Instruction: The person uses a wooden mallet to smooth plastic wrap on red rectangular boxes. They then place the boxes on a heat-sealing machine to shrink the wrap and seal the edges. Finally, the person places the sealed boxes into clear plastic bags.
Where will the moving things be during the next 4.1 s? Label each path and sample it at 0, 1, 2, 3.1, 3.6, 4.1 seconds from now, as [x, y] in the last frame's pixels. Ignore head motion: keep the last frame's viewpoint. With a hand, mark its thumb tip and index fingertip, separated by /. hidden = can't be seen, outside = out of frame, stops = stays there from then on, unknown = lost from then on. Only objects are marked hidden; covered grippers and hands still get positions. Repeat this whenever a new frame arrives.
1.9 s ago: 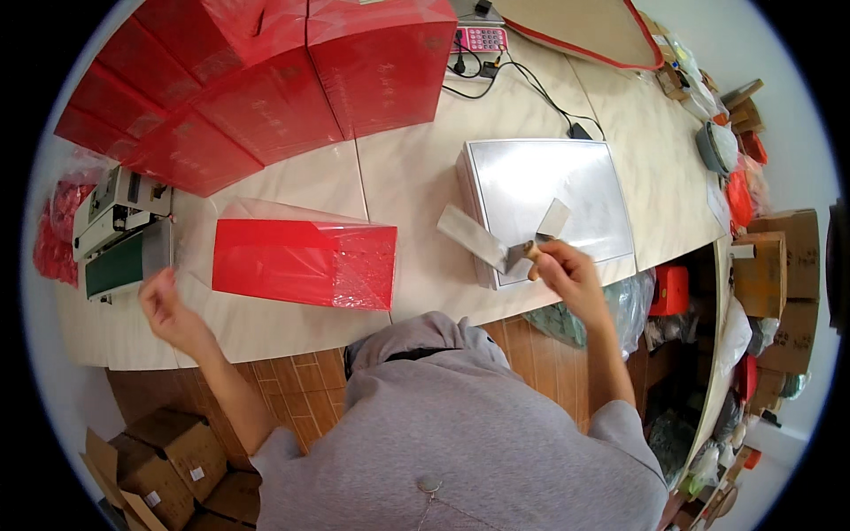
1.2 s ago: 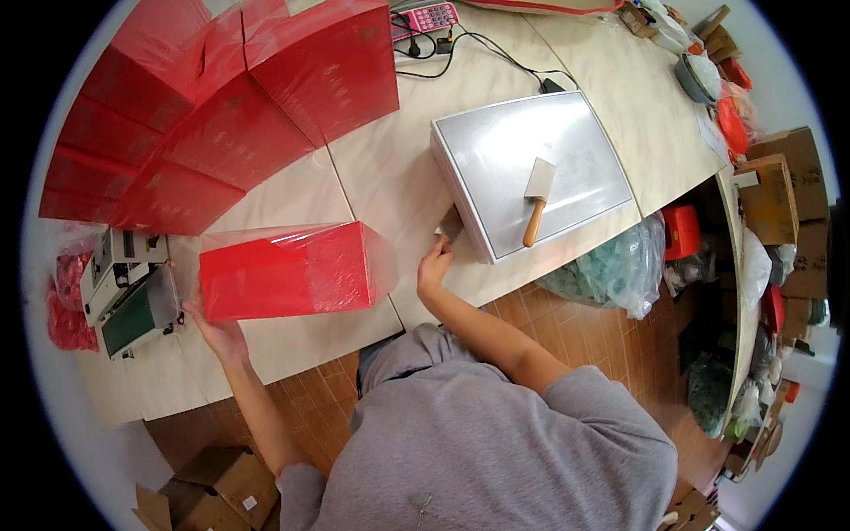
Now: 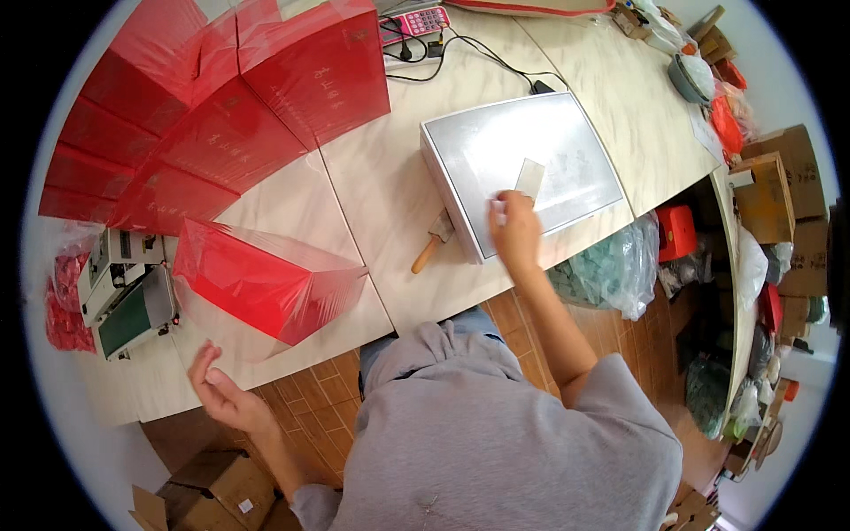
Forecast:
red box wrapped in clear film: [266, 285] [250, 266] stops
metal spatula with wooden handle: [525, 190] [368, 326] [303, 294] [295, 312] [267, 333] [316, 295]
left hand: [215, 366]/[215, 349] [276, 286]/[260, 289] [262, 285]/[260, 285] [256, 326]/[249, 307] [261, 338]/[252, 320] [262, 334]/[255, 318]
right hand: [492, 203]/[499, 200] [430, 330]/[421, 309] [364, 315]/[358, 287] [355, 331]/[347, 303] [333, 351]/[318, 322] [375, 313]/[373, 285]

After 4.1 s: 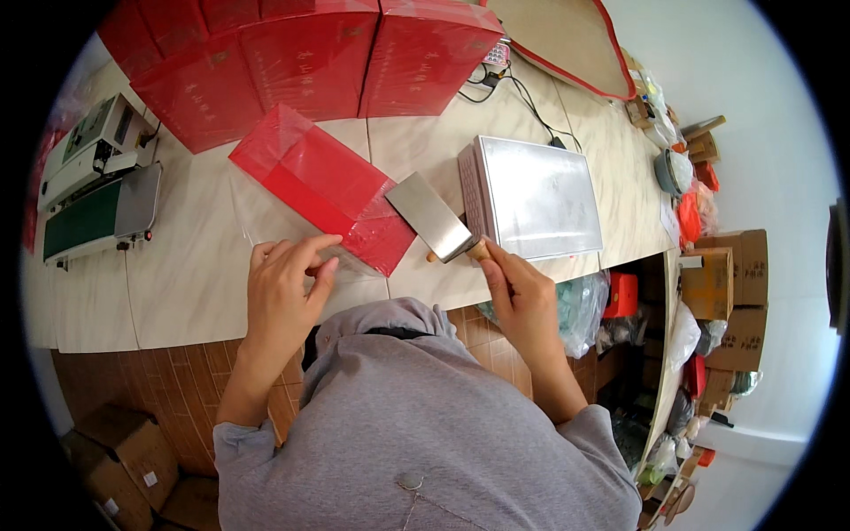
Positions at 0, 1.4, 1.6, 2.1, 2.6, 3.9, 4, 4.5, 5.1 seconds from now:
red box wrapped in clear film: [323, 194] [334, 205] [336, 203] [337, 197] [343, 187] [339, 184] [339, 188] [331, 207] [331, 190]
metal spatula with wooden handle: [445, 231] [455, 261] [464, 255] [383, 265] [400, 259] [374, 234] [358, 213] [271, 154] [379, 203]
left hand: [332, 263]/[337, 241] [375, 213]/[363, 200] [379, 211]/[367, 195] [380, 210]/[371, 191] [306, 111]/[306, 113] [230, 160]/[255, 144] [231, 161]/[260, 144] [234, 166]/[265, 148] [241, 145]/[262, 130]
right hand: [484, 263]/[488, 240] [493, 288]/[494, 267] [504, 289]/[508, 267] [426, 297]/[428, 268] [441, 297]/[444, 267] [417, 262]/[418, 237] [400, 237]/[402, 212] [311, 158]/[318, 147] [417, 228]/[418, 209]

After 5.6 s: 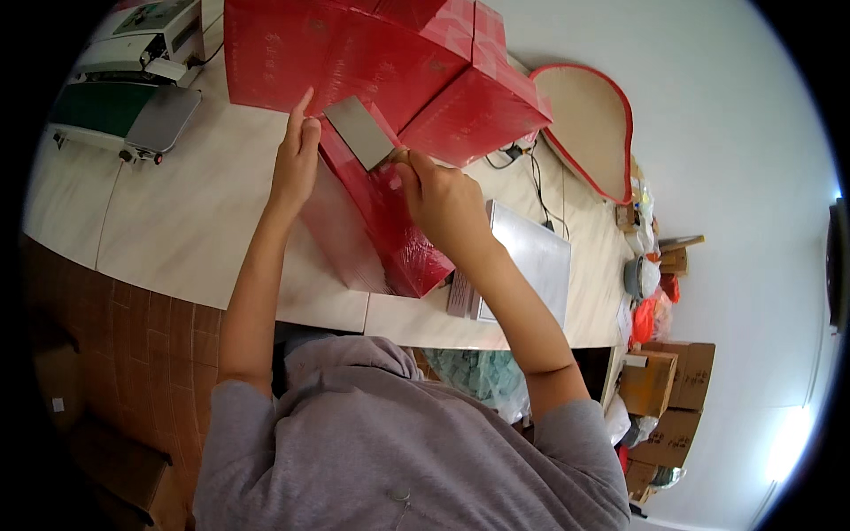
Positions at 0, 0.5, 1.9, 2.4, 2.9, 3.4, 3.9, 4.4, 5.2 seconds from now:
red box wrapped in clear film: [372, 212] [382, 202] [366, 203] [367, 210] [380, 239] stops
metal spatula with wooden handle: [372, 145] [434, 272] [437, 275] [442, 292] stops
left hand: [314, 119]/[310, 92] [310, 126]/[316, 93] [294, 113]/[302, 87] [276, 131]/[294, 127] [315, 268]/[290, 268] [477, 352]/[475, 338] [536, 342]/[538, 332] [565, 310]/[569, 297] [570, 309]/[577, 295]
right hand: [400, 169]/[406, 162] [465, 309]/[473, 291] [412, 255]/[428, 253] [374, 293]/[438, 254] [447, 389]/[465, 373] [497, 425]/[504, 418] [531, 398]/[534, 395] [588, 381]/[587, 379] [634, 286]/[637, 282]

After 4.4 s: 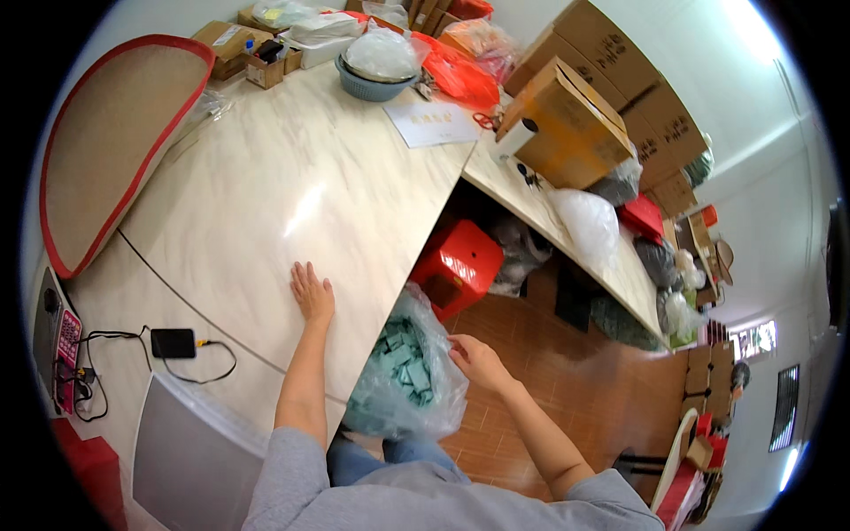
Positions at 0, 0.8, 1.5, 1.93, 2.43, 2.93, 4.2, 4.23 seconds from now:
blue basket holding a metal bowl and plastic bags: [380, 64] [374, 63] [374, 84] [344, 162] [310, 260] [286, 279] [295, 274] [295, 274]
left hand: [325, 282]/[305, 264] [323, 277]/[304, 255] [323, 273]/[305, 252] [316, 263]/[302, 249] [365, 424]/[364, 419] [341, 493]/[343, 489] outside outside
right hand: [452, 353]/[450, 340] [380, 86]/[379, 76] [377, 110]/[368, 105] [366, 206]/[356, 203] [332, 307]/[320, 304] [310, 320]/[295, 302] unknown

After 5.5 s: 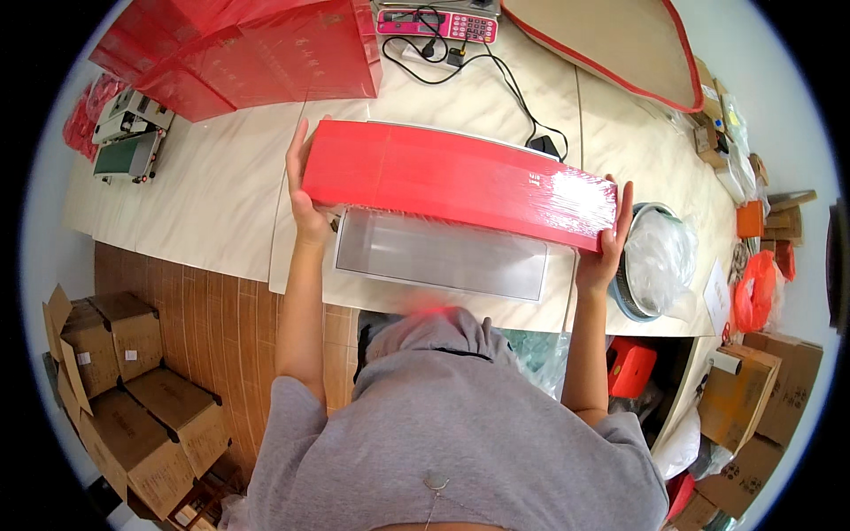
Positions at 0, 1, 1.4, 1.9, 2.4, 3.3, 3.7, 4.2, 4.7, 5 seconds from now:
red box wrapped in clear film: [458, 183] [460, 183] [460, 178] [510, 179] [396, 182] [463, 191] [377, 175] [333, 152] [489, 122] [494, 127]
left hand: [295, 190]/[309, 122] [311, 173]/[317, 118] [312, 173]/[320, 125] [365, 181]/[361, 131] [236, 195]/[248, 151] [293, 153]/[316, 133] [280, 210]/[301, 203] [207, 199]/[220, 175] [341, 90]/[345, 44] [356, 91]/[354, 41]
right hand: [612, 228]/[622, 180] [605, 229]/[595, 189] [607, 221]/[590, 191] [661, 223]/[638, 189] [544, 196]/[525, 167] [611, 227]/[596, 190] [508, 178]/[489, 147] [462, 200]/[481, 148] [521, 228]/[525, 212] [538, 223]/[543, 194]

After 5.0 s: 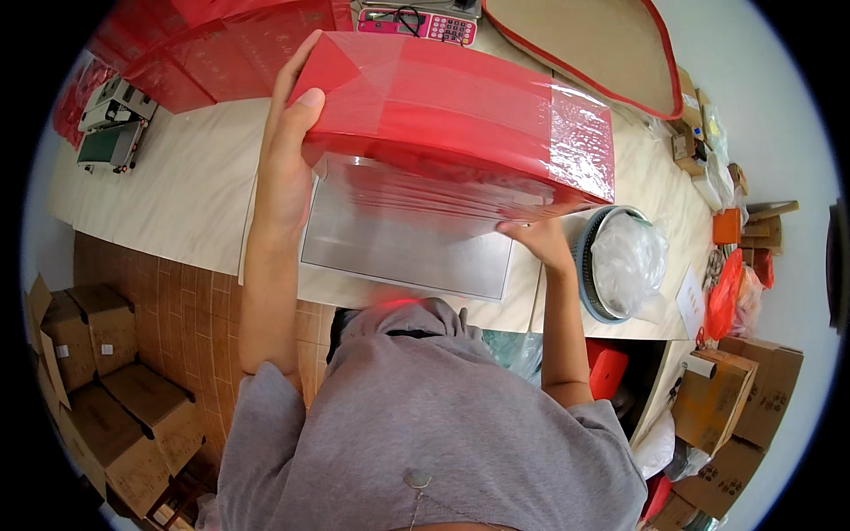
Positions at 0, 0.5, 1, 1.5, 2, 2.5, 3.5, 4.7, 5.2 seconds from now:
red box wrapped in clear film: [458, 126] [455, 126] [456, 121] [450, 118] [446, 116] [398, 103] [395, 175] [433, 202] [462, 191]
left hand: [315, 87]/[321, 40] [312, 90]/[321, 41] [312, 88]/[325, 34] [306, 89]/[312, 33] [297, 93]/[316, 36] [225, 102]/[267, 72] [256, 195]/[276, 177] [271, 190]/[287, 163] [313, 197]/[323, 139]
right hand: [498, 221]/[507, 194] [613, 166]/[610, 106] [619, 170]/[608, 109] [622, 174]/[610, 114] [621, 182]/[612, 118] [574, 145]/[567, 86] [566, 247]/[615, 106] [585, 243]/[588, 202] [638, 236]/[628, 197]

